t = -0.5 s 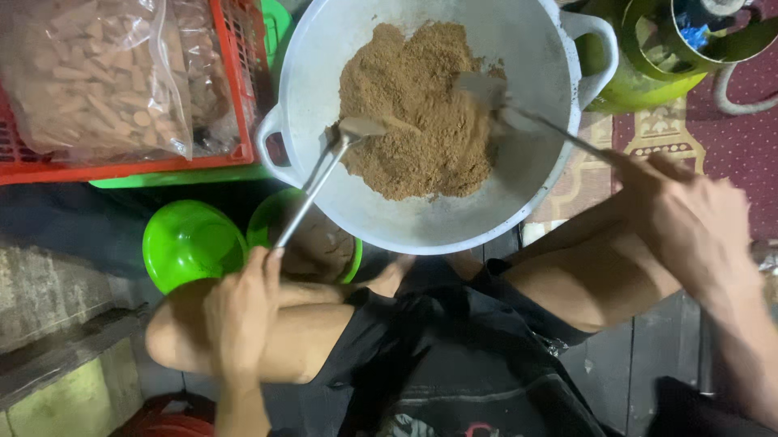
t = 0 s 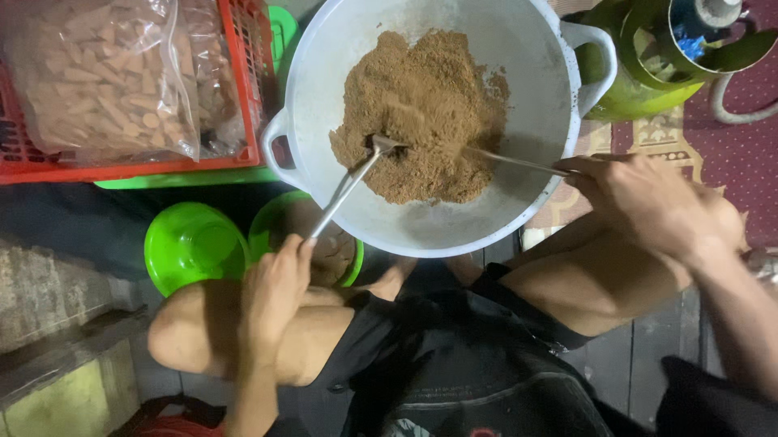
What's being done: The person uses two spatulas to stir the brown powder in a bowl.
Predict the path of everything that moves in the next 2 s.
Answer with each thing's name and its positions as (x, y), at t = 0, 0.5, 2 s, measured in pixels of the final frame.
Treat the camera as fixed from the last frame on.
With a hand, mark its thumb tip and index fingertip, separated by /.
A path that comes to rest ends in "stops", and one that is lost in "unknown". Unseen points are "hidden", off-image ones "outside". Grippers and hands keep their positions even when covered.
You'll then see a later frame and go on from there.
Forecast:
metal spatula with silver handle: (344, 192) (342, 174) (351, 199)
metal spatula with wooden handle: (541, 168) (560, 152) (533, 160)
right hand: (578, 180)/(568, 159) (606, 180)/(576, 150) (560, 175)/(548, 157)

